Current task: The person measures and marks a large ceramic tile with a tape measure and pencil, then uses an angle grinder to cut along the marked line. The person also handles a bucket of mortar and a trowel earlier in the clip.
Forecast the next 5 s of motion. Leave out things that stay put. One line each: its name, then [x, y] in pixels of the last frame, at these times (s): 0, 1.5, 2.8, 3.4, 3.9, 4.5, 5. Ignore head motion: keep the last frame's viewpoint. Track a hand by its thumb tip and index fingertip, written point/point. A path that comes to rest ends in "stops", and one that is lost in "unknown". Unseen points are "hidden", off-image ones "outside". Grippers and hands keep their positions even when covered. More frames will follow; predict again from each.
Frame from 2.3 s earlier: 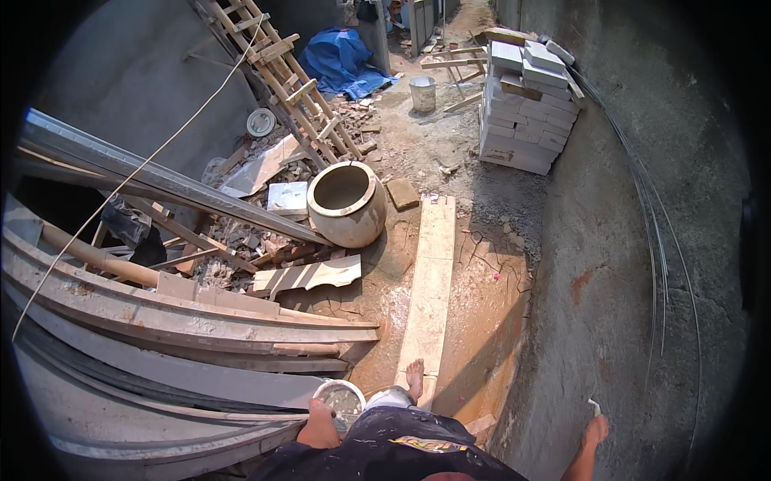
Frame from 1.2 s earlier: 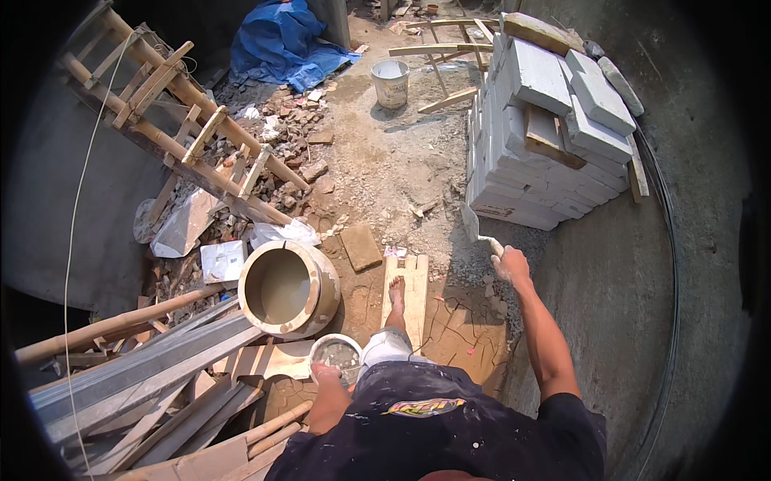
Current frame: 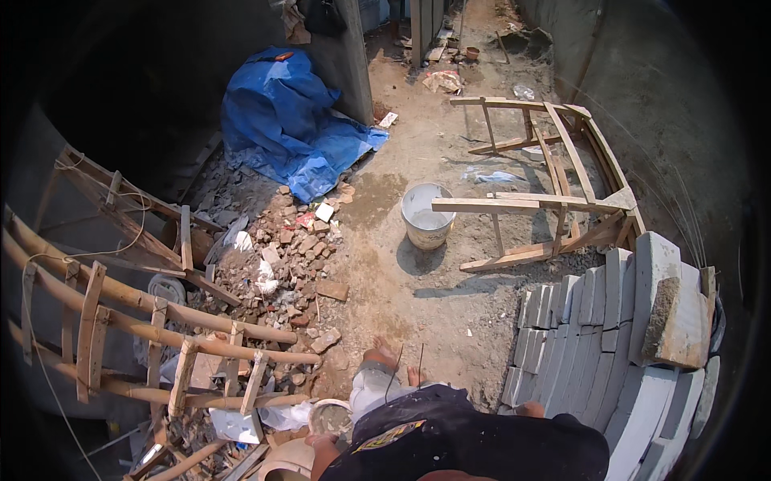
pale bucket of wet mortar: [331, 421] [286, 257] [203, 201] [192, 201] [166, 200] [144, 197] [137, 191]
pointed steel trowel: hidden [363, 128] [247, 110] [207, 124] [197, 122] [163, 132] [149, 127]
left hand: [334, 428]/[322, 432] [279, 258]/[282, 265] [196, 208]/[199, 208] [184, 208]/[188, 210] [162, 205]/[162, 205] [140, 203]/[139, 202] [132, 197]/[134, 197]
right hand: [518, 417]/[523, 417] [365, 134]/[368, 134] [252, 110]/[254, 110] [211, 122]/[213, 121] [200, 122]/[200, 122] [165, 132]/[167, 131] [152, 124]/[153, 123]

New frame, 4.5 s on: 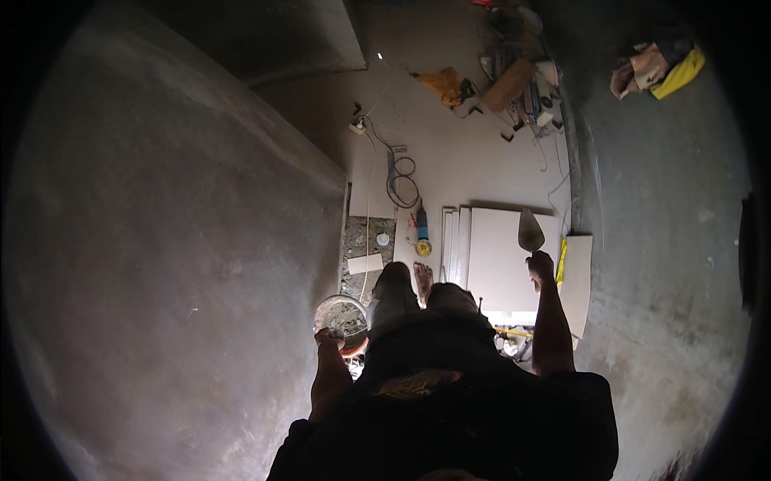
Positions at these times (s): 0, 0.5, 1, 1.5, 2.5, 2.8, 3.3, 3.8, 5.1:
pale bucket of wet mortar: [342, 320] [363, 205] [363, 130] [326, 107] [223, 151] [215, 174] [178, 184] [172, 180] [164, 156]
pointed steel trowel: [530, 237] [545, 114] [516, 85] [434, 11] [291, 39] [256, 51] [186, 82] [235, 73] [199, 102]
left hand: [325, 325]/[323, 332] [343, 201]/[347, 204] [346, 132]/[347, 138] [294, 112]/[295, 120] [223, 157]/[220, 155] [202, 184]/[207, 187] [175, 190]/[176, 190] [169, 183]/[169, 183] [165, 153]/[167, 157]
right hand: [528, 259]/[529, 263] [556, 141]/[559, 143] [526, 102]/[531, 101] [451, 9]/[453, 8] [303, 35]/[302, 33] [263, 50]/[264, 49] [195, 75]/[198, 76] [236, 74]/[237, 75] [198, 110]/[202, 110]

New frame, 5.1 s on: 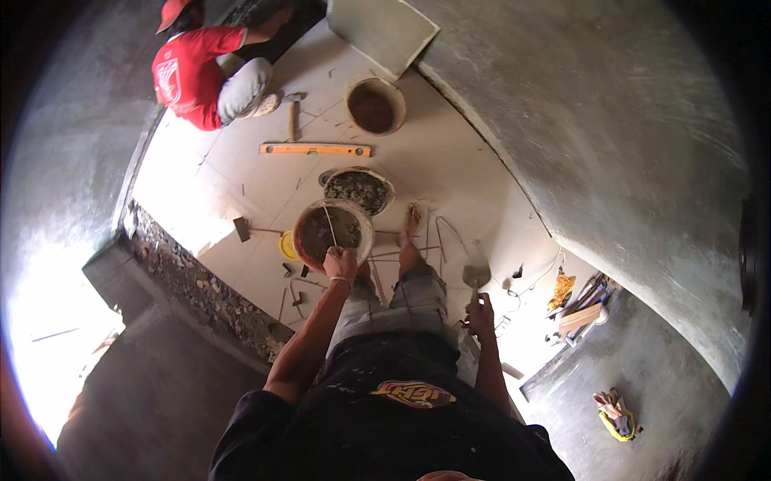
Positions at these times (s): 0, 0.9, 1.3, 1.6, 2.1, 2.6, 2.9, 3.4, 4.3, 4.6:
pale bucket of wet mortar: [333, 234] [435, 161] [435, 161] [434, 162] [434, 162] [434, 162] [434, 162] hidden hidden hidden
pointed steel trowel: [476, 272] [453, 174] [442, 170] [437, 167] [438, 175] [438, 175] [438, 175] hidden hidden hidden
left hand: [348, 250]/[343, 252] [440, 176]/[438, 176] [424, 166]/[423, 164] [397, 184]/[393, 184] [345, 267]/[345, 263] [368, 136]/[364, 137] [502, 195]/[494, 197] [536, 313]/[532, 287] [578, 341]/[579, 337] [566, 361]/[567, 359]
right hand: [471, 298]/[472, 299] [453, 200]/[457, 192] [433, 188]/[436, 187] [425, 177]/[425, 180] [436, 242]/[446, 243] [448, 348]/[442, 351] [441, 330]/[433, 327] [489, 360]/[487, 360] [524, 344]/[524, 343] [520, 365]/[520, 362]

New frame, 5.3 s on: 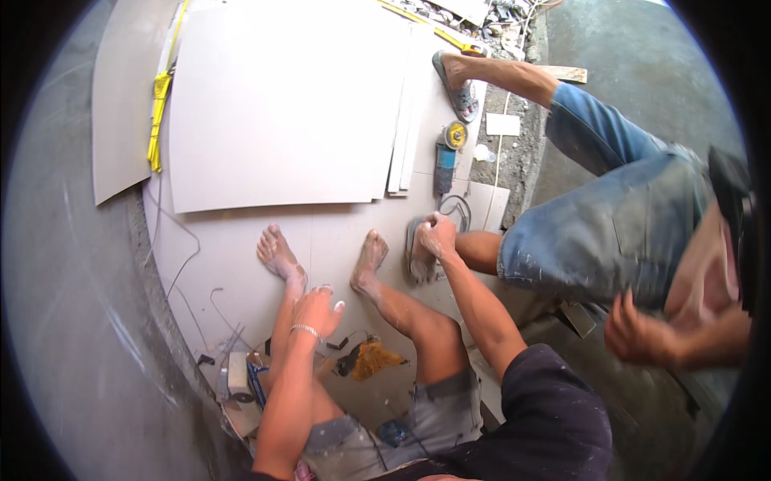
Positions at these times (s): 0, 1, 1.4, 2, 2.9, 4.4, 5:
orange tape measure with yellow blade: [473, 51] [473, 51] [473, 51] [473, 51] [511, 74] [438, 177] [443, 195]
red pencil with white end: hidden [470, 172] [427, 177] stops
left hand: [339, 304]/[328, 294] [338, 263]/[341, 224] [339, 277]/[339, 238] [317, 261]/[291, 233] [258, 229]/[236, 201] [161, 190]/[160, 188] [147, 202]/[146, 195]
right hand: [431, 223]/[429, 220] [461, 179]/[463, 181] [425, 188]/[429, 189] [472, 67]/[485, 54] [510, 80]/[519, 72] [471, 178]/[471, 165] [464, 200]/[463, 188]

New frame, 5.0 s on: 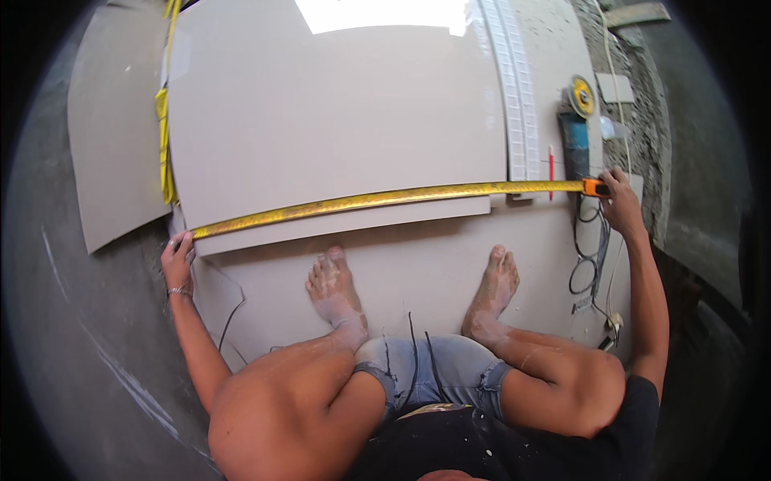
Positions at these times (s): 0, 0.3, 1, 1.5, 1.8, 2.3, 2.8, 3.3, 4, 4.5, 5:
orange tape measure with yellow blade: [595, 188] [599, 189] [597, 202] [647, 210] [641, 204] [606, 199] [619, 199] [610, 190] [571, 191] [584, 201] [566, 200]
red pencil with white end: [551, 172] [551, 172] [551, 172] [551, 172] [551, 172] [551, 172] [594, 141] [529, 228] [508, 223] stops
left hand: [183, 240]/[184, 231] [174, 230]/[185, 227] [173, 232]/[183, 231] [178, 227]/[188, 228] [178, 232]/[188, 232] [174, 267]/[184, 266] [190, 242]/[192, 236] [192, 245]/[192, 242] [205, 240]/[203, 243] [243, 237]/[227, 222] [419, 240]/[436, 206]
right hand: [606, 197]/[603, 179] [604, 198]/[599, 179] [598, 212]/[595, 194] [636, 216]/[632, 199] [625, 203]/[621, 194] [565, 176]/[565, 172] [582, 145]/[582, 147] [519, 203]/[518, 209] [501, 198]/[506, 200] stops

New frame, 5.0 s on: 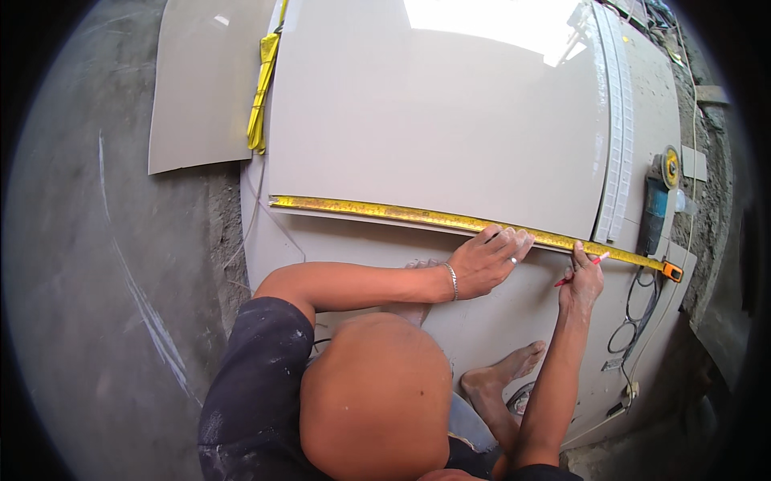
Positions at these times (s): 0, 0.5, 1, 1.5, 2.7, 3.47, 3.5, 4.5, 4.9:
red pencil with white end: [582, 269] [583, 268] [582, 268] [583, 267] [587, 285] [571, 275] [571, 274] [565, 266] [566, 264]
right hand: [579, 241]/[582, 246] [580, 241]/[583, 245] [579, 241]/[582, 243] [582, 240]/[586, 241] [593, 252]/[584, 254] [549, 260]/[555, 254] [549, 258]/[555, 251] [543, 251]/[549, 247] [544, 250]/[550, 247]

